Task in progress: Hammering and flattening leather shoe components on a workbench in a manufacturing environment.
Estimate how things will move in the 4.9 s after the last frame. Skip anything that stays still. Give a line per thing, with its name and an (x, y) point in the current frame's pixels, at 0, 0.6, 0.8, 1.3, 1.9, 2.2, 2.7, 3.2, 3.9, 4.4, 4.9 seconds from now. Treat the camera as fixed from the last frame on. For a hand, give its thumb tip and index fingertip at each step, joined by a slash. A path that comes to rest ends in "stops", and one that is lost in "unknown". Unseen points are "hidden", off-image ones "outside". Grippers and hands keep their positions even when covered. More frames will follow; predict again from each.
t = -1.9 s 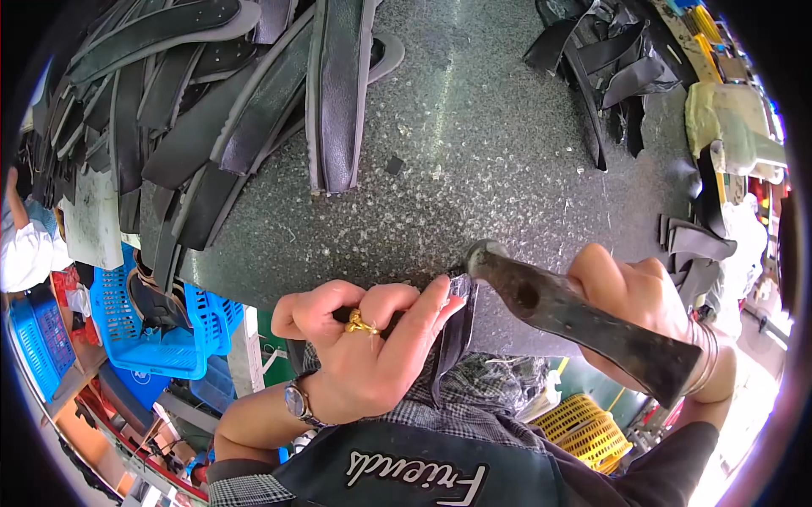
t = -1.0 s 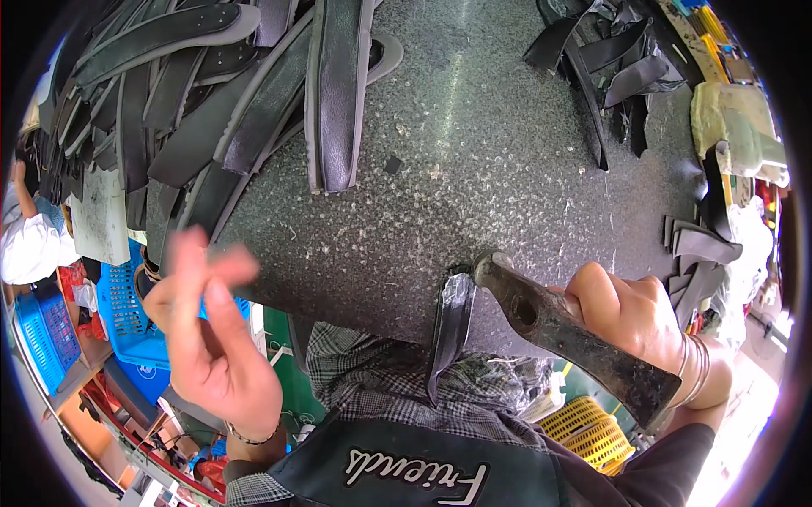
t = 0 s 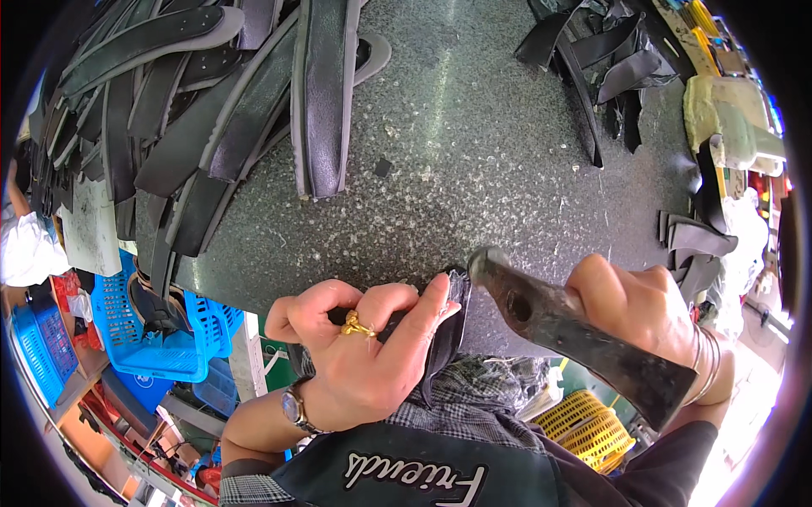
metal hammer: (556, 323) (543, 316) (539, 324) (545, 327) (545, 307) (541, 310) (595, 66) (597, 73) (646, 125) stops
black leather strap: (447, 336) (456, 336) (455, 337) (451, 339) (449, 340) (452, 340) (457, 290) (413, 283) (671, 296) (732, 296) (732, 241)
gray leather lining strip: hidden hidden hidden hidden hidden hidden hidden hidden (736, 220) (736, 238) (700, 158)
left hand: (434, 312)/(442, 281) (415, 311)/(431, 297) (416, 314)/(432, 300) (431, 309)/(436, 283) (436, 328)/(441, 312) (431, 334)/(442, 319) (453, 350)/(455, 308) (407, 317)/(406, 290) (458, 375)/(477, 364) (704, 201)/(723, 197) (612, 250)/(645, 242)
right hand: (564, 315)/(581, 302) (565, 296)/(572, 287) (552, 305)/(576, 293) (555, 311)/(571, 293) (554, 310)/(574, 297) (553, 297)/(567, 285) (606, 103)/(616, 74) (614, 110)/(617, 68) (511, 424)/(515, 345) (724, 309)/(736, 290) (726, 258)/(727, 248)

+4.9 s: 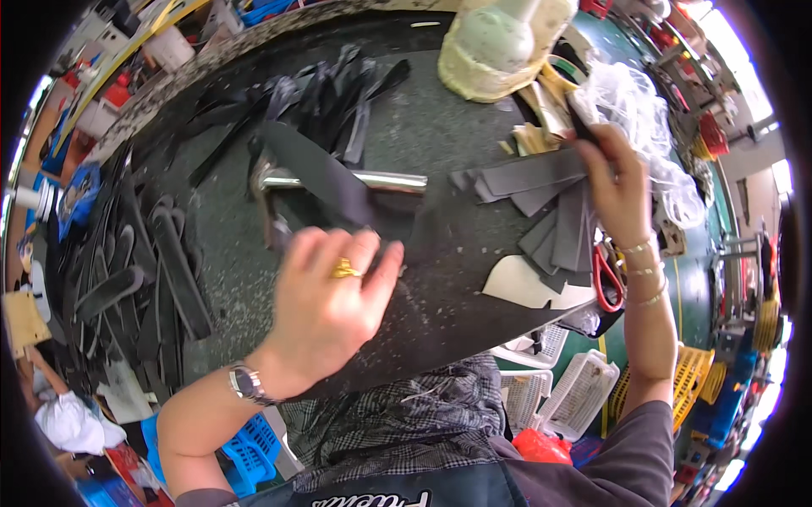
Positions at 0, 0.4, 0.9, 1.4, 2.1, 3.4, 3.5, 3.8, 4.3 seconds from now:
black leather strap: (581, 123) (423, 231) (588, 13) (510, 148) (315, 368) (349, 351) (349, 349) (365, 331) (332, 368)
gray leather lining strip: (317, 171) (360, 268) (524, 67) (350, 367) (331, 387) (357, 364) (357, 363) (405, 321) (336, 384)
gray leather lining strip: hidden hidden (395, 224) (370, 244) stops
light gray leather lining strip: hidden hidden (383, 248) (324, 275) stops
left hand: (381, 272)/(391, 247) (320, 290)/(329, 272) (355, 289)/(340, 257) (288, 385)/(291, 370) (288, 420)/(308, 399) (319, 394)/(309, 404) (318, 394)/(310, 405) (311, 401)/(314, 395) (282, 413)/(283, 411)
right hand: (583, 146)/(578, 136) (423, 251)/(428, 215) (541, 67)/(526, 64) (518, 190)/(479, 217) (317, 357)/(352, 373) (397, 327)/(433, 279) (403, 319)/(440, 270) (373, 419)/(334, 365) (381, 390)/(338, 361)

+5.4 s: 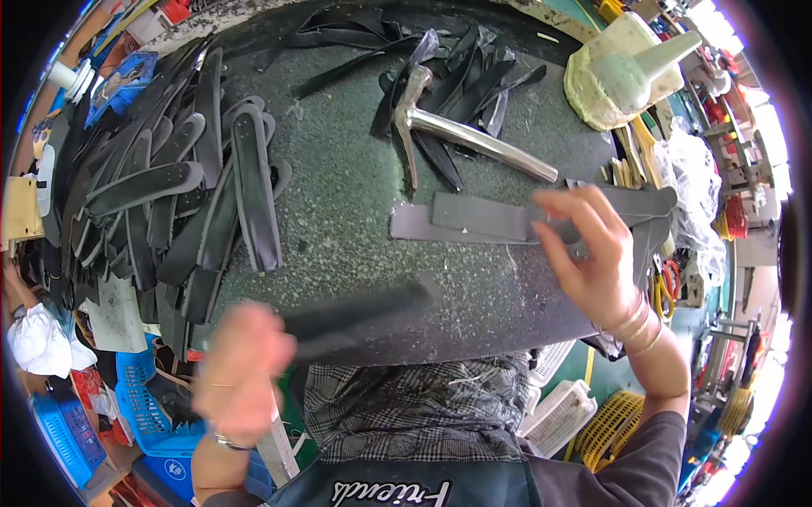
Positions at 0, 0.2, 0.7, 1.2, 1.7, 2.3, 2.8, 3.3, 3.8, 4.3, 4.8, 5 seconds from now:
metal hammer: (457, 133) (463, 134) (489, 117) (428, 51) (532, 63) (473, 322) (441, 334) (416, 347) (385, 362) (376, 354) (413, 344) (393, 344)
black leather strap: (349, 67) (349, 67) (370, 41) (315, 144) (384, 307) (398, 308) (424, 298) (402, 310) (387, 312) (381, 315) (395, 312) (393, 312)
gray leather lining strip: (349, 335) (176, 186) (173, 207) stops
black leather strap: (400, 86) (400, 86) (400, 86) (350, 100) (383, 104) stops
left hand: (277, 353)/(276, 331) (162, 257)/(132, 206) (352, 44)/(358, 41) (343, 70)/(342, 57) (408, 387)/(407, 320) (366, 341)/(361, 314) (359, 349)/(364, 329) (343, 355)/(345, 336) (327, 364)/(328, 348) (326, 366)/(321, 353) (340, 352)/(325, 324) (341, 351)/(325, 326)
right hand: (544, 230)/(544, 199) (502, 176)/(495, 133) (502, 137)/(513, 132) (384, 75)/(400, 70) (487, 90)/(502, 59) (483, 331)/(471, 309) (457, 340)/(467, 321) (438, 345)/(444, 330) (421, 344)/(419, 334) (401, 352)/(395, 335) (428, 348)/(439, 331) (421, 344)/(423, 325)

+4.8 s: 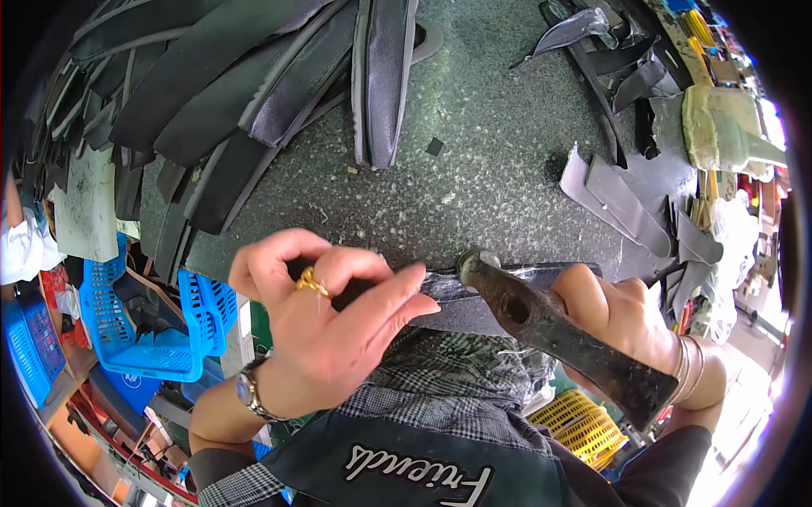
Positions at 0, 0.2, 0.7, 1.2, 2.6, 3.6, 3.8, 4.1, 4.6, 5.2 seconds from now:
metal hammer: (548, 327) (534, 325) (526, 319) (533, 321) (547, 309) (559, 307) (546, 308) (551, 297) (542, 308) (558, 333)
black leather strap: (514, 276) (510, 275) (510, 272) (503, 273) (472, 289) (493, 316) (495, 321) (494, 318) (494, 332) (468, 325)
left hand: (409, 307)/(411, 270) (408, 304)/(408, 272) (392, 305)/(416, 291) (413, 302)/(412, 291) (410, 293)/(441, 271) (424, 288)/(445, 268) (412, 288)/(443, 274) (407, 292)/(436, 272) (444, 295)/(443, 280) (442, 258)/(450, 247)
right hand: (534, 327)/(562, 313) (534, 322)/(555, 304) (537, 308)/(545, 294) (548, 305)/(557, 293) (555, 288)/(566, 277) (565, 291)/(576, 280) (562, 285)/(573, 279) (564, 278)/(571, 270) (556, 280)/(575, 272) (570, 312)/(582, 311)

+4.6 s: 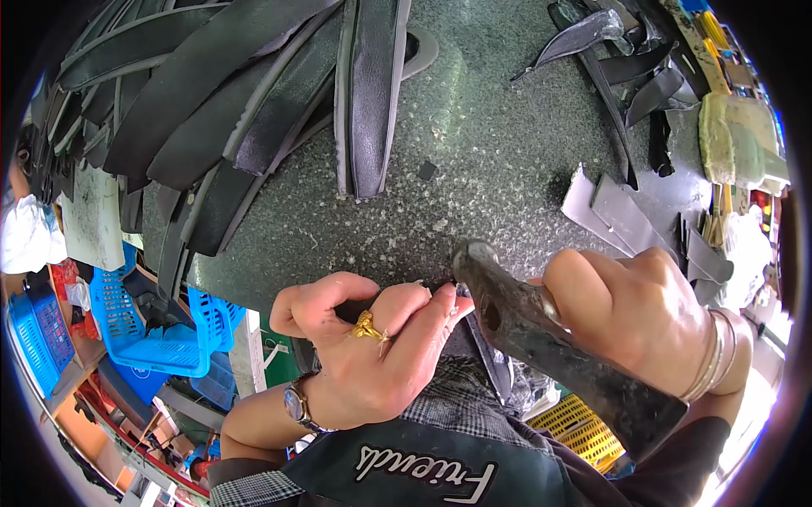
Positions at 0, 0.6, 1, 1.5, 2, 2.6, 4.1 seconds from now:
metal hammer: (539, 336) (556, 358) (567, 340) (553, 346) (556, 344) (559, 324) (549, 332)
black leather strap: (490, 355) (463, 347) (465, 339) (457, 344) (456, 339) (453, 337) (463, 346)
left hand: (444, 313)/(442, 300) (444, 276)/(450, 269) (428, 283)/(443, 276) (435, 288)/(450, 270) (435, 295)/(452, 276) (426, 296)/(448, 278) (429, 335)/(446, 318)
right hand: (557, 307)/(576, 303) (571, 337)/(581, 339) (571, 325)/(590, 316) (570, 324)/(582, 322) (566, 327)/(580, 317) (570, 310)/(581, 307) (562, 313)/(573, 303)

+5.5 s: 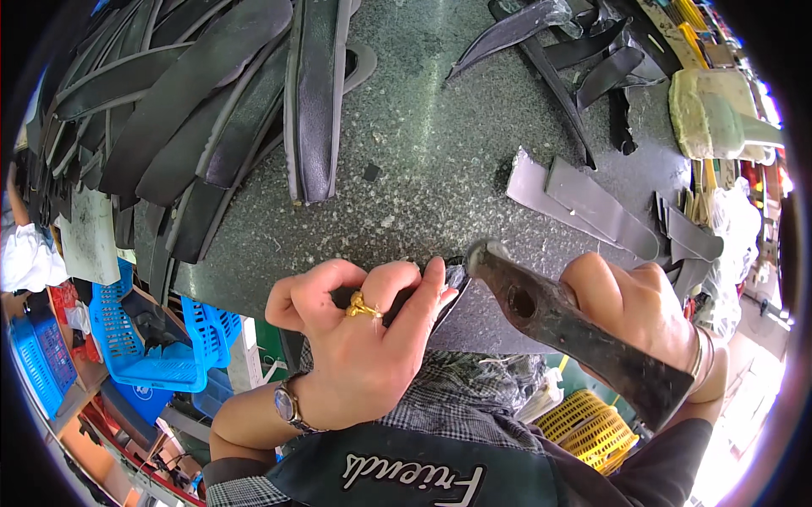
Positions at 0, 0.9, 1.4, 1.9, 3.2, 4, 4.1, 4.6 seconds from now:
metal hammer: (558, 319) (554, 303) (550, 310) (597, 281) (671, 276) (671, 276) hidden hidden
black leather strap: (444, 304) (443, 299) (443, 298) (410, 308) (589, 317) (587, 232) (732, 239) (604, 311)
light gray leather lining strip: (556, 209) (556, 209) (556, 209) (556, 209) (556, 209) (537, 249) (518, 249) (501, 291)
left hand: (429, 296)/(440, 266) (434, 341)/(446, 316) (442, 356)/(448, 322) (411, 309)/(413, 294) (575, 406)/(596, 398) (455, 259)/(469, 238) (425, 293)/(434, 276) (404, 348)/(414, 339)
right hand: (551, 323)/(577, 311) (559, 308)/(576, 289) (554, 319)/(562, 296) (567, 287)/(577, 281) (635, 352)/(589, 338) (594, 240)/(609, 222) (694, 233)/(708, 223) (620, 277)/(609, 262)

